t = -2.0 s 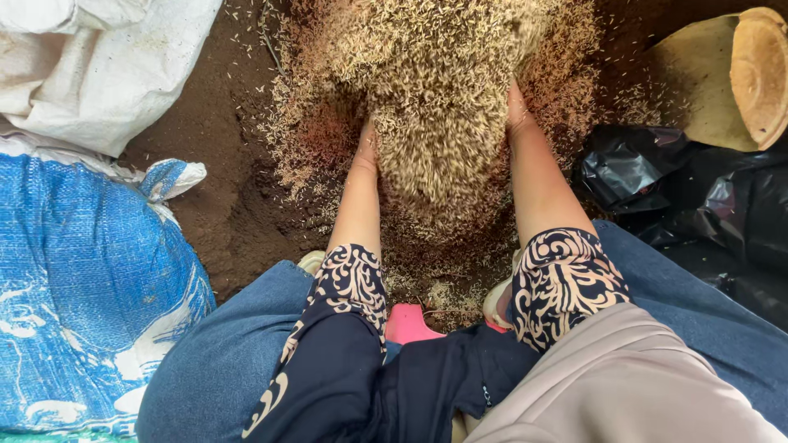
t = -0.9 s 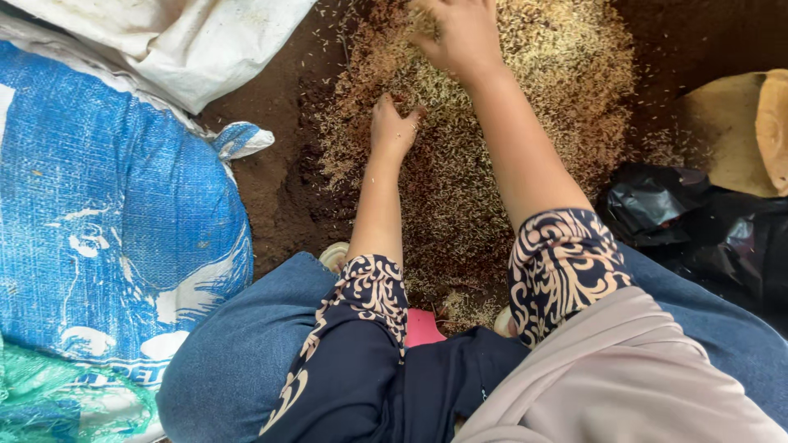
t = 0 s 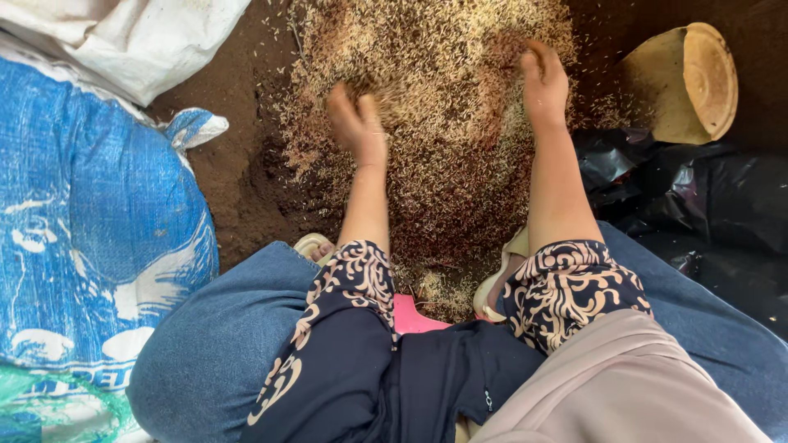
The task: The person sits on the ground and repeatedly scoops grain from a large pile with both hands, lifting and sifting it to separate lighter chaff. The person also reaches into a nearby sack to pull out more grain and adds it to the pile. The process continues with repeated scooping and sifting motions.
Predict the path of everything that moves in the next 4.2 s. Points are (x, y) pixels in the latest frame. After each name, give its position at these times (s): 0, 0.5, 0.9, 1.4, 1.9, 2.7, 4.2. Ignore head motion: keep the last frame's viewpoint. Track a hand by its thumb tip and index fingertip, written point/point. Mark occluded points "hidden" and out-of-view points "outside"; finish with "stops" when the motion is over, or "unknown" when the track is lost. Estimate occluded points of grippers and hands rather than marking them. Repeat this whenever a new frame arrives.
pile of grain and husks: (437, 105) (433, 111) (436, 108) (453, 112) (447, 104) (438, 107) (430, 111)
left hand: (365, 96)/(338, 89) (362, 115)/(342, 122) (378, 113)/(386, 113) (411, 99)/(393, 97) (426, 101)/(413, 70) (373, 85)/(343, 99) (372, 29)/(335, 13)
right hand: (523, 61)/(531, 48) (521, 78)/(524, 92) (502, 71)/(474, 77) (491, 68)/(501, 49) (481, 75)/(500, 37) (519, 42)/(525, 60) outside

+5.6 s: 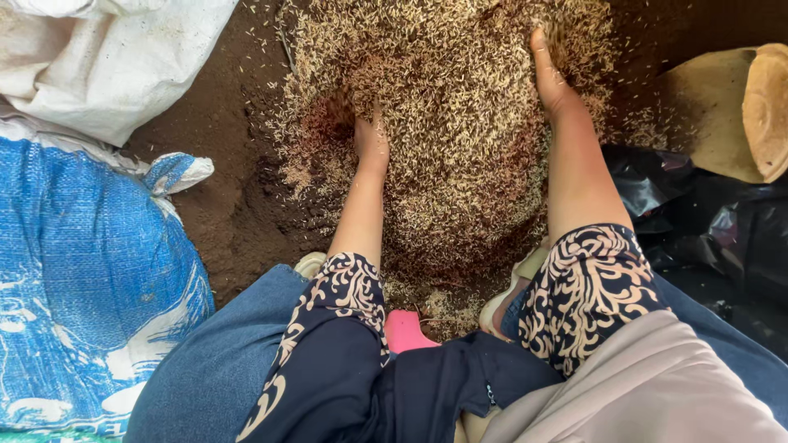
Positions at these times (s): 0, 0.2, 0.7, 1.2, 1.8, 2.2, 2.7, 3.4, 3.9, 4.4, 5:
pile of grain and husks: (449, 117) (451, 113) (458, 109) (459, 109) (454, 113) (456, 111) (455, 106) (450, 120) (443, 96) (455, 122) (456, 110)
left hand: (378, 102)/(372, 120) (379, 99)/(380, 115) (403, 90)/(402, 95) (430, 108)/(435, 70) (364, 84)/(330, 109) (390, 74)/(374, 80) (391, 57)/(403, 58) (398, 35)/(334, 4) (418, 16)/(386, 8) (362, 68)/(316, 81) (394, 47)/(388, 57)
right hand: (538, 32)/(547, 46) (539, 35)/(542, 41) (539, 33)/(516, 32) (506, 83)/(504, 13) (551, 18)/(568, 29) (528, 21)/(534, 34) (520, 33)/(498, 32) outside (424, 26)/outside outside (503, 11)/(515, 11)

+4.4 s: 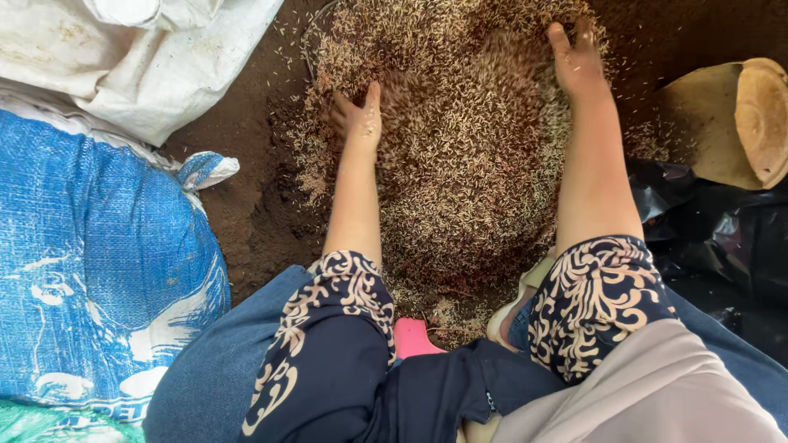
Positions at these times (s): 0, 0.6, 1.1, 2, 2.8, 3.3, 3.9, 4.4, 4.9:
pile of grain and husks: (462, 135) (463, 124) (462, 108) (462, 91) stops
white woven sack: (142, 59) (142, 59) (142, 59) (142, 59) outside (208, 10) (233, 15) (238, 22) (248, 23)
left hand: (376, 81)/(332, 93) (407, 62)/(401, 72) (449, 102)/(434, 95) (473, 199)/(448, 137) outside outside (288, 54)/(281, 39) (276, 60)/(275, 46) (237, 29)/(218, 18)
right hand: (553, 20)/(586, 11) (509, 33)/(521, 33) (489, 81)/(532, 25) (490, 153)/(480, 104) (267, 13)/outside outside outside (266, 10)/outside (226, 38)/(216, 15)

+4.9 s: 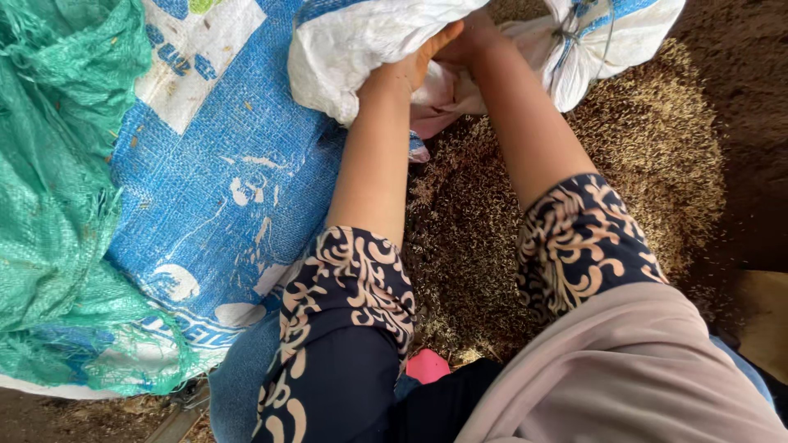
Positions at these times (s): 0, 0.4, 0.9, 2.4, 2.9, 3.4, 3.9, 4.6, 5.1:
white woven sack: (468, 49) (460, 47) (466, 48) (470, 42) (466, 58) (461, 62) (457, 68) (436, 79) (448, 74)
left hand: (439, 41)/(422, 20) (408, 26)/(380, 19) (418, 4)/(396, 5) (466, 69)/(450, 66) (435, 75)/(403, 34) (431, 67)/(406, 38) (432, 20)/(419, 8) (616, 165)/(625, 155) (508, 120)/(478, 64)
right hand: (420, 41)/(423, 17) (421, 35)/outside (427, 21)/(428, 6) (481, 52)/(474, 19) (419, 38)/(424, 36) (431, 31)/(443, 29) (420, 51)/(423, 38) (648, 169)/(639, 163) (540, 142)/(528, 127)

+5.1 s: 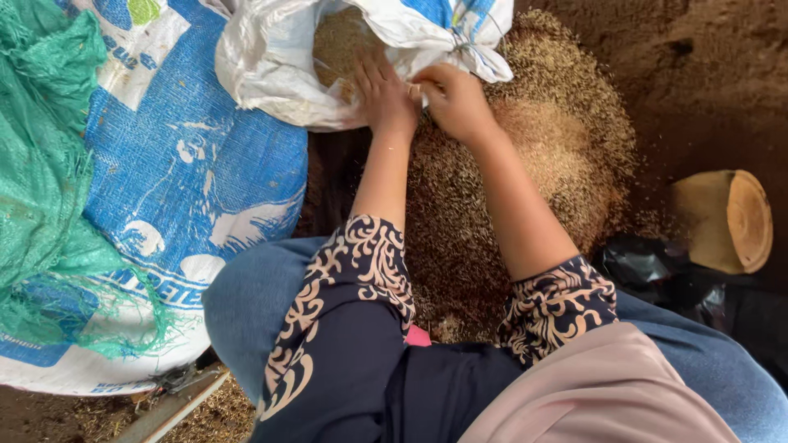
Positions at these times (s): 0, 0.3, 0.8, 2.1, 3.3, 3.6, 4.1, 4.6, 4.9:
pile of grain and husks: (511, 160) (511, 160) (511, 160) (511, 160) (511, 160) (511, 160) (489, 169) (495, 163) (504, 157)
white woven sack: (351, 55) (361, 51) (380, 65) (375, 76) (279, 34) (278, 57) (281, 47) stops
left hand: (414, 87)/(374, 45) (398, 99)/(379, 84) (403, 103)/(384, 89) (494, 117)/(490, 102) (367, 18)/outside (367, 51)/(342, 24) (413, 137)/(380, 136) (438, 124)/(430, 129) (459, 112)/(457, 111)
right hand: (425, 85)/(416, 78) (366, 45)/(355, 37) (385, 50)/(378, 42) (498, 119)/(511, 104) (454, 65)/(434, 51) (521, 117)/(519, 100) (589, 129)/(594, 131) (572, 129)/(566, 137) (573, 124)/(558, 123)

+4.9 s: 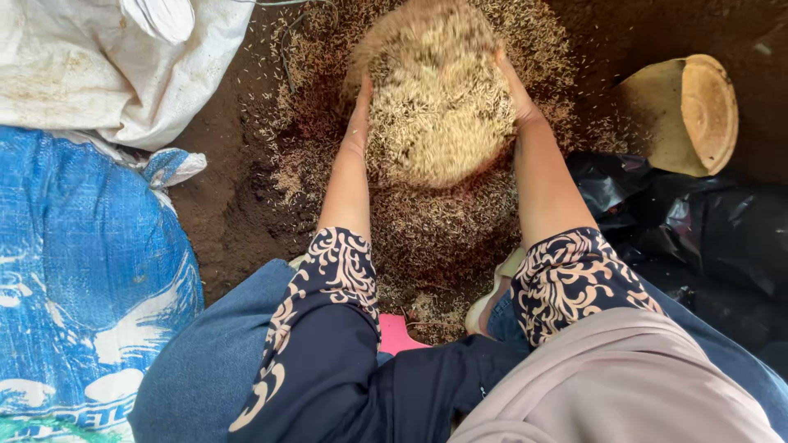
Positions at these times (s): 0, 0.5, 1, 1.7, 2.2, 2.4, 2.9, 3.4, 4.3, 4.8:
pile of grain and husks: (433, 111) (425, 157) (424, 144) (419, 132) (419, 132) (419, 132) (421, 116) (427, 104) (415, 123) (417, 112)
thin curved wire: (283, 4) (283, 4) (283, 4) (283, 4) (221, 116) stops
left hand: (362, 76)/(367, 68) (382, 95)/(359, 94) (384, 144)/(355, 155) (353, 45)/(311, 25) (237, 117)/(228, 124) (277, 130)/(269, 141) (319, 92)/(288, 125) (355, 77)/(334, 101) (361, 65)/(371, 64) (346, 72)/(317, 104)
right hand: (495, 53)/(485, 47) (498, 72)/(532, 64) (492, 135)/(502, 160) (514, 54)/(515, 49) (505, 59)/(506, 51) (513, 59)/(513, 52) (520, 28)/(545, 23) (499, 15)/(508, 35) (478, 20)/(475, 28) (466, 18)/(483, 31)

